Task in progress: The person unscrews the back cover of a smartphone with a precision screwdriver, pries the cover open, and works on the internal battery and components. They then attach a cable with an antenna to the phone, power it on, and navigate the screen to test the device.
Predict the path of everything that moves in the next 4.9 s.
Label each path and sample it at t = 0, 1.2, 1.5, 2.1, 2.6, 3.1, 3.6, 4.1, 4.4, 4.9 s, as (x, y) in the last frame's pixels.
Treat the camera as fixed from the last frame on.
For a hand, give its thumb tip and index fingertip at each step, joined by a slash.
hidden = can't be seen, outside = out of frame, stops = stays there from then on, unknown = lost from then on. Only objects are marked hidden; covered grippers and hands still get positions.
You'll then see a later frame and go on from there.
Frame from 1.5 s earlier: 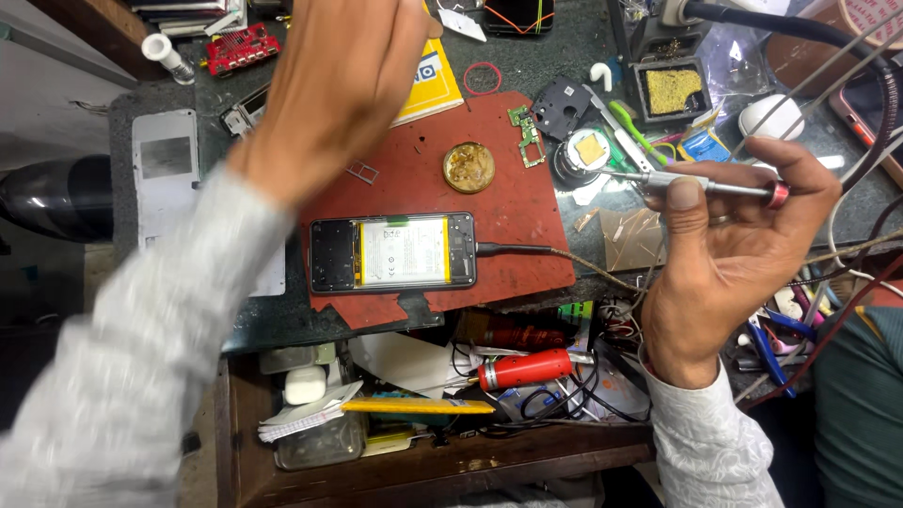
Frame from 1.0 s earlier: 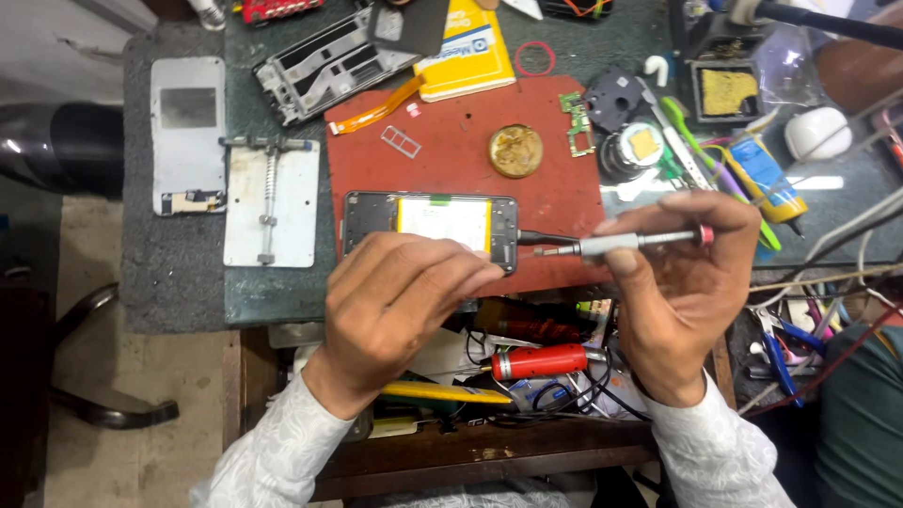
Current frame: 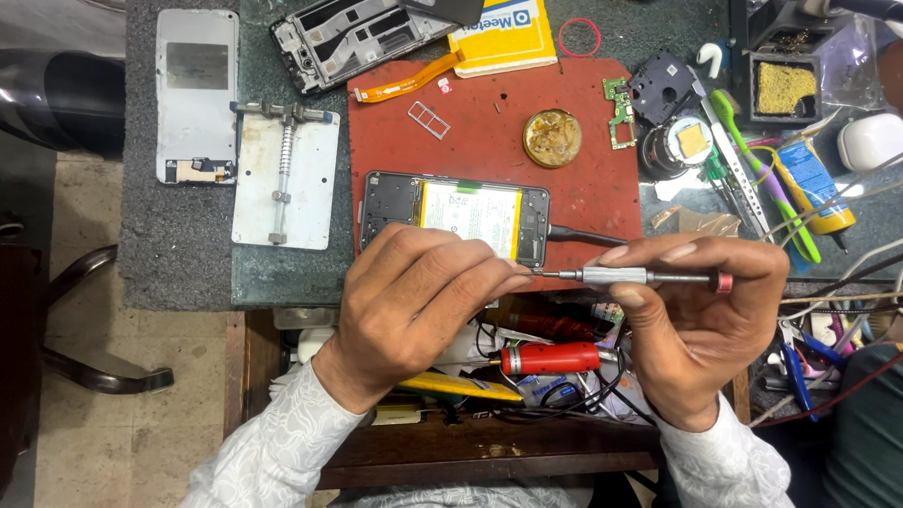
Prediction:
precision screwdriver with red cap: (632, 275) (608, 258) (596, 256) (560, 252) (552, 258) (562, 259) (805, 114) (829, 29) outside (572, 224)
left hand: (522, 284)/(507, 266) (423, 291)/(392, 162) (421, 291)/(387, 166) (421, 290)/(389, 171) (420, 289)/(389, 175) (421, 291)/(389, 174) (424, 283)/(388, 166) (338, 230)/(364, 165) (358, 230)/(350, 161) (457, 288)/(438, 236)
right hand: (622, 278)/(691, 257) (599, 262)/(656, 223) (584, 260)/(635, 220) (575, 255)/(573, 217) (572, 258)/(564, 213) (574, 262)/(567, 222) (737, 133)/(819, 87) (804, 9)/outside (791, 30)/outside (568, 214)/(629, 176)

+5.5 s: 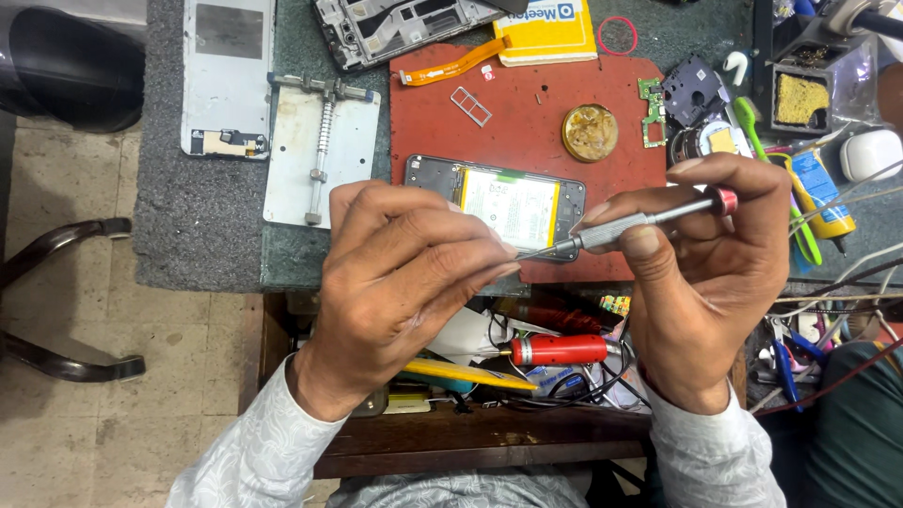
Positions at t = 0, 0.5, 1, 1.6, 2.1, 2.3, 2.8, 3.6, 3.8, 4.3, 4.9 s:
smartphone with open back: (494, 206) (494, 206) (494, 206) (476, 210) (473, 209) (473, 208) (472, 210) (473, 212) (476, 214) (489, 214) (493, 226)
precision screwdriver with red cap: (632, 226) (626, 258) (618, 242) (476, 157) (455, 163) (450, 165) (440, 173) (435, 181) (436, 188) (728, 193) (694, 200)
left hand: (506, 273)/(503, 252) (489, 267)/(487, 250) (499, 272)/(487, 240) (421, 259)/(388, 122) (425, 263)/(386, 123) (423, 262)/(387, 126) (422, 262)/(387, 125) (423, 259)/(392, 125) (419, 266)/(391, 130) (459, 296)/(439, 158) (479, 298)/(479, 182)
right hand: (633, 220)/(690, 188) (615, 253)/(698, 253) (612, 238)/(691, 230) (465, 172)/(485, 98) (441, 177)/(443, 99) (462, 182)/(438, 113) (441, 179)/(425, 131) (440, 183)/(427, 134) (457, 183)/(436, 144) (735, 207)/(771, 216) (648, 250)/(667, 224)

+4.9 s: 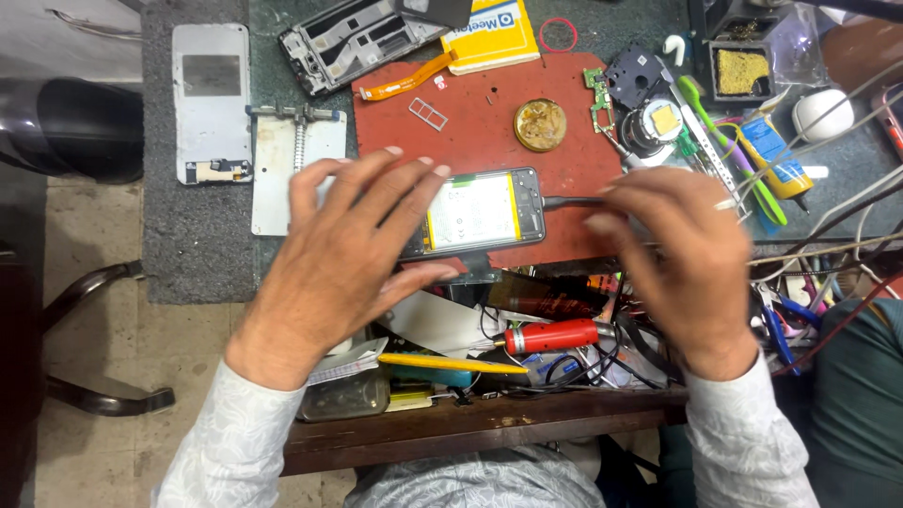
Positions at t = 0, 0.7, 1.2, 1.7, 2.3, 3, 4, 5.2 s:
smartphone with open back: (459, 213) (475, 202) (502, 146) (464, 190) (459, 189) (484, 178) (442, 256) (442, 256)
charging cable with black plug: (573, 202) hidden hidden (491, 312) stops
SIM card tray: (427, 114) (427, 114) hidden hidden hidden hidden (431, 114) (477, 196)
orange flex ribbon cable: (409, 82) (409, 82) (409, 82) (409, 82) (409, 82) (409, 82) (437, 57) (409, 76)
left hand: (450, 279)/(434, 172) (460, 236)/(453, 180) (380, 133)/(457, 63) (352, 129)/(503, 118) (368, 149)/(517, 132) (358, 129)/(448, 93) (424, 112)/(420, 78) (458, 203)/(465, 198)
right hand: (605, 220)/(615, 193) (512, 239)/(491, 185) (541, 209)/(530, 176) (494, 244)/(483, 222) (500, 241)/(486, 210) (521, 235)/(514, 201) (482, 98)/(472, 86) (480, 220)/(506, 165)

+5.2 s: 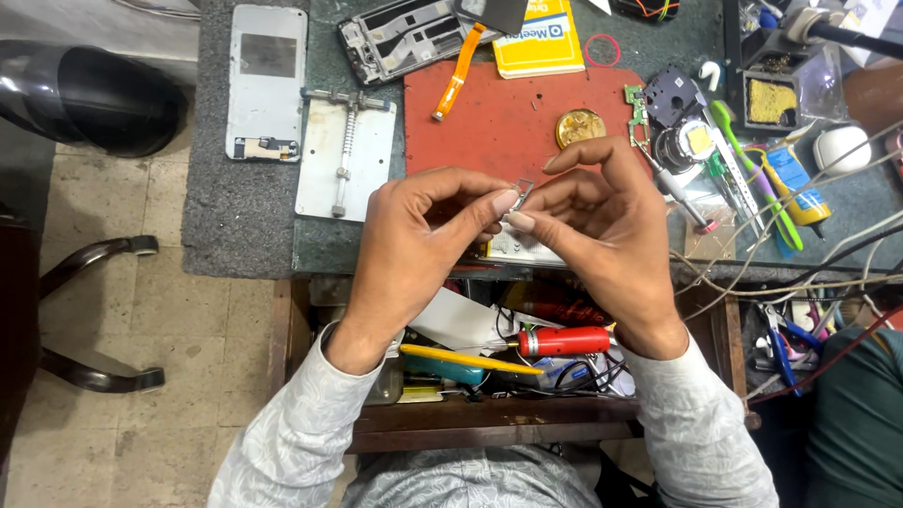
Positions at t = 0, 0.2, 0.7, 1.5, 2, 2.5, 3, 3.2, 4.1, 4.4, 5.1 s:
smartphone with open back: (514, 247) (514, 247) (514, 247) (514, 247) (514, 247) (563, 254) (617, 244) (684, 232) (752, 288) (747, 290) (742, 290)
charging cable with black plug: (524, 309) (524, 309) (524, 309) (524, 309) (524, 309) (524, 309) (664, 217) (709, 161) (615, 137) (605, 141) (586, 138)
SIM card tray: (519, 196) (522, 201) (520, 196) (517, 204) (536, 208) (656, 290) (650, 310) (681, 312) (728, 348) (720, 347) (702, 351)
left hand: (506, 200)/(509, 196) (507, 206)/(512, 201) (503, 217)/(510, 198) (504, 222)/(509, 204) (513, 229)/(506, 186) (512, 300)/(548, 215) (519, 245)/(545, 219) (575, 232)/(581, 203) (629, 277)/(633, 246) (628, 284)/(629, 248) (621, 284)/(617, 250)
right hand: (522, 218)/(553, 168) (521, 221)/(539, 181) (527, 217)/(532, 189) (530, 227)/(531, 189) (557, 211)/(550, 172) (656, 293)/(676, 262) (642, 333)/(665, 298) (672, 328)/(709, 292) (714, 364)/(768, 333) (709, 363)/(764, 334) (691, 368)/(725, 358)

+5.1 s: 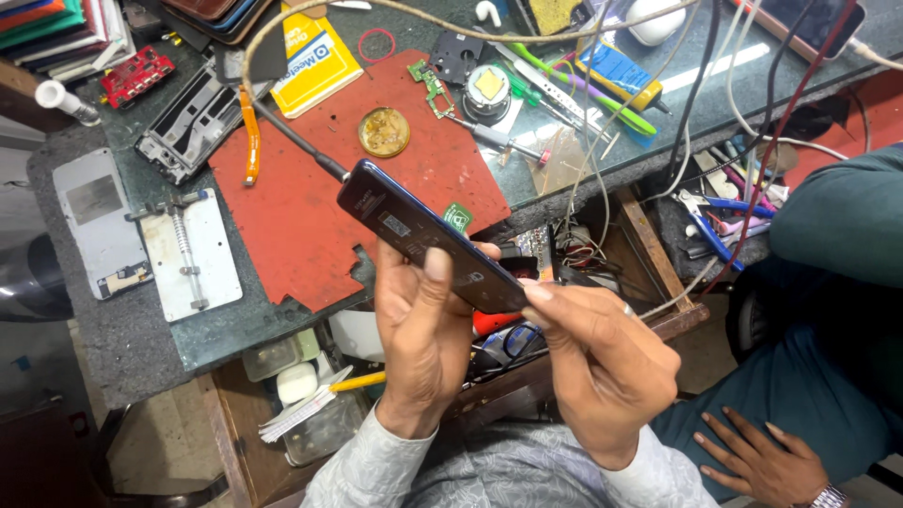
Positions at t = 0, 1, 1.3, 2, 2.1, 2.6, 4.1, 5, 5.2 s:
smartphone with open back: (432, 237) (413, 255) (414, 259) (418, 270) (419, 268) (422, 280) (400, 282) (414, 292) (411, 295)
charging cable with black plug: (310, 150) (285, 173) (288, 176) (296, 182) (299, 177) (304, 190) (276, 193) (301, 191) (308, 189)
left hand: (431, 255)/(430, 222) (448, 281)/(421, 236) (456, 287)/(425, 238) (464, 299)/(432, 250) (459, 302)/(432, 252) (452, 305)/(450, 279) (391, 286)/(382, 227) (399, 296)/(402, 245) (409, 303)/(409, 244)
right hand: (532, 302)/(541, 283) (529, 318)/(517, 297) (516, 320)/(518, 300) (491, 317)/(505, 307) (490, 320)/(504, 308) (474, 318)/(483, 295) (502, 354)/(496, 331) (463, 370)/(484, 320) (463, 361)/(479, 319)

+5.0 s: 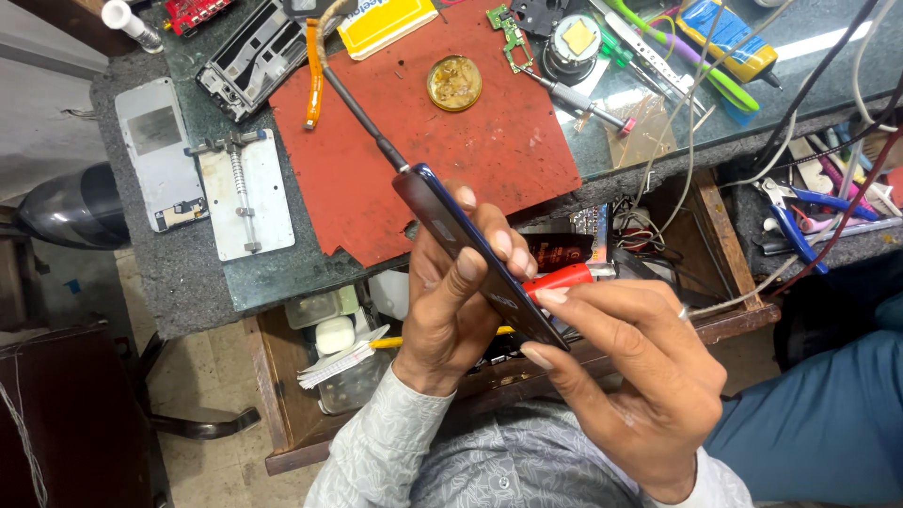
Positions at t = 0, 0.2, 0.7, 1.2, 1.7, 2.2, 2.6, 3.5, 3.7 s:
smartphone with open back: (480, 255) (479, 259) (478, 257) (480, 256) (485, 244) (493, 231) (491, 226) stops
charging cable with black plug: (375, 134) (382, 133) (384, 136) (392, 133) (399, 121) (407, 107) (405, 105) (412, 95) (409, 96)
left hand: (469, 258)/(472, 204) (480, 266)/(480, 204) (488, 266)/(485, 205) (496, 260)/(491, 205) (506, 247)/(509, 223) (451, 209)/(501, 188) (448, 203)/(502, 184) (411, 191)/(503, 170) (409, 191)/(502, 168)
right hand: (527, 343)/(560, 293) (528, 334)/(556, 292) (535, 316)/(557, 288) (534, 318)/(559, 292) (553, 306)/(573, 283) (561, 310)/(585, 271) (559, 305)/(582, 263) stops

